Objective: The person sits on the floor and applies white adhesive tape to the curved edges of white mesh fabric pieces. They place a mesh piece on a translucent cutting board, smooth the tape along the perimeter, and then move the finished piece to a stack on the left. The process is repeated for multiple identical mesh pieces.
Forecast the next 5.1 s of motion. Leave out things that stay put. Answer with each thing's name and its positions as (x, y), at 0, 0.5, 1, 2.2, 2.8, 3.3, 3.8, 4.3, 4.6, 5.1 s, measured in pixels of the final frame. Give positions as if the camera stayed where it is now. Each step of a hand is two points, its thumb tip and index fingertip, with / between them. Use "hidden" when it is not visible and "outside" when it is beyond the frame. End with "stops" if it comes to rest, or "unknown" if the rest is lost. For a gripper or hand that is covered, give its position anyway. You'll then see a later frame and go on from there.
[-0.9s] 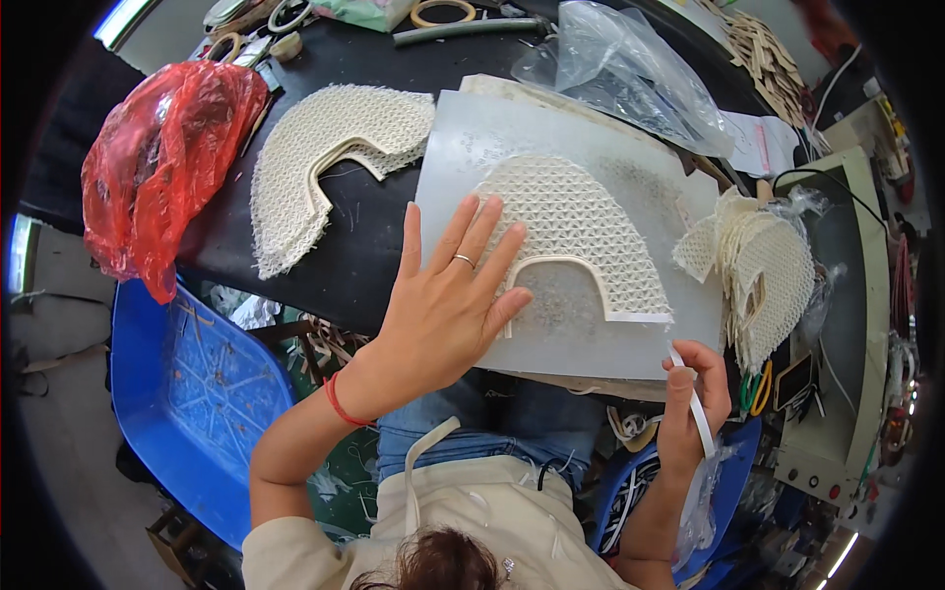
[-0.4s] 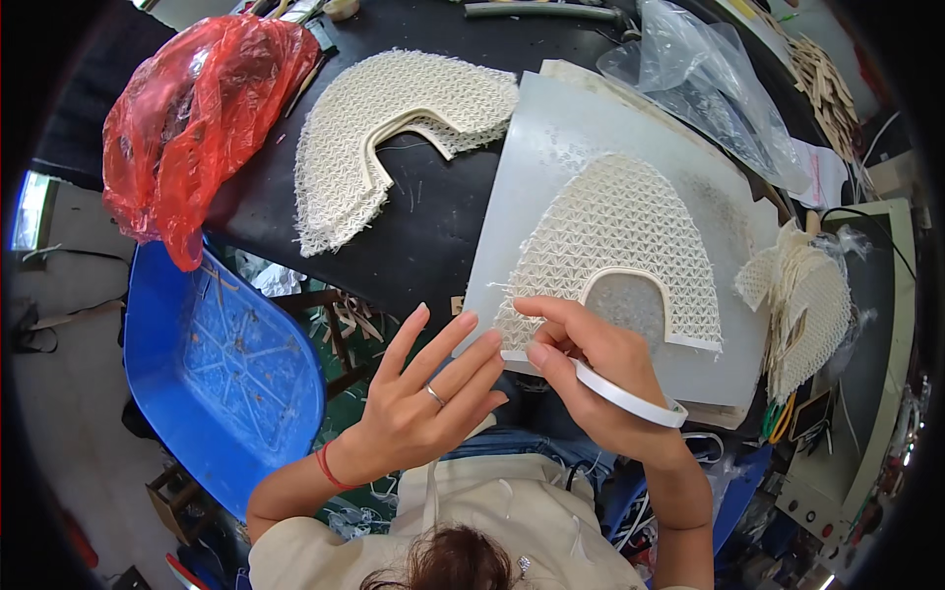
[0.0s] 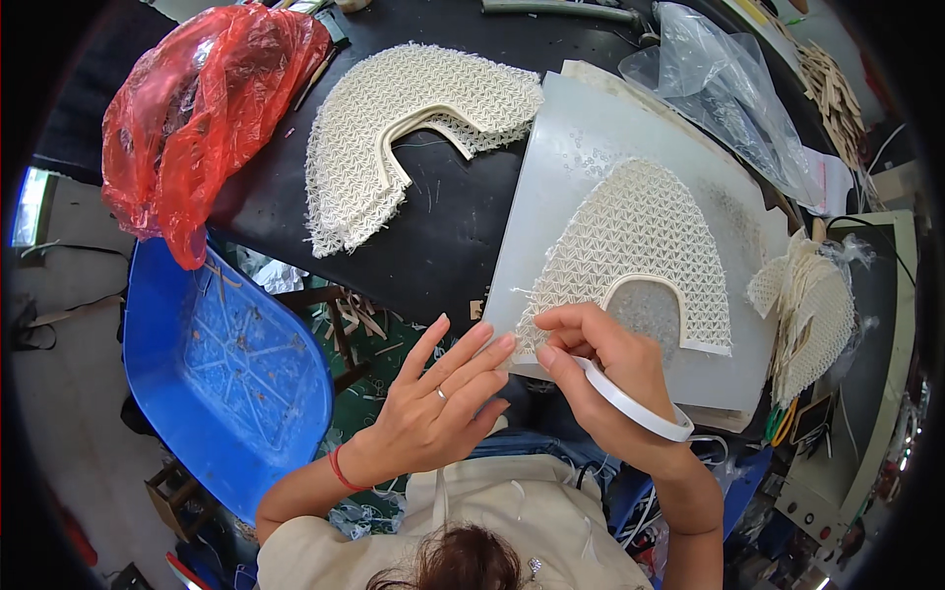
white tape roll: (638, 403) (683, 334) (705, 409) (827, 417) (767, 437) (740, 366) (756, 308) (745, 355) (773, 400) (753, 440)
white U-shaped mesh piece: (378, 94) (378, 94) (378, 94) outside (594, 233) (565, 240) (575, 243) (567, 239) (567, 239) (617, 204)
left hand: (495, 403)/(502, 378) (504, 405)/(529, 373) (520, 386)/(552, 356) (321, 59)/(318, 56) (619, 387)/(665, 319) (591, 421)/(632, 343) (591, 402)/(644, 342) (588, 404)/(642, 345) (590, 411)/(642, 347) (548, 384)/(564, 307)
right hand: (549, 352)/(548, 325) (603, 349)/(615, 349) (675, 336)/(687, 341) (832, 368)/(840, 365) (756, 350)/(763, 315) (672, 333)/(661, 306) (698, 327)/(703, 321) (700, 324)/(707, 325) (770, 334)/(773, 341) (732, 364)/(730, 343)

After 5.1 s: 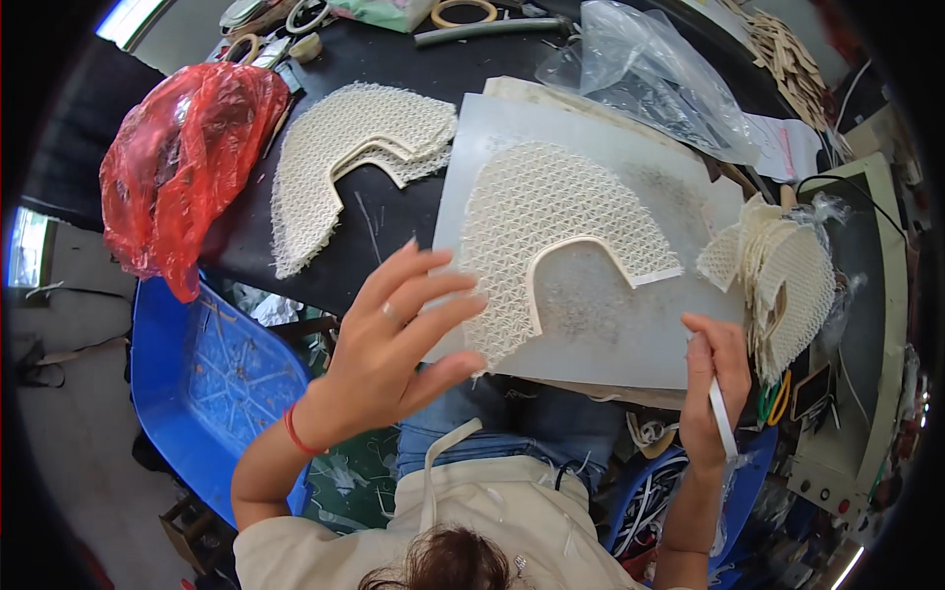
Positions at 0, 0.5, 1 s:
white tape roll: (722, 417) (625, 379) (613, 388)
left hand: (489, 375)/(491, 301) (479, 377)/(474, 321) (288, 423)/(288, 415)
right hand: (688, 341)/(681, 320) (545, 332)/(525, 285) (531, 338)/(513, 299)

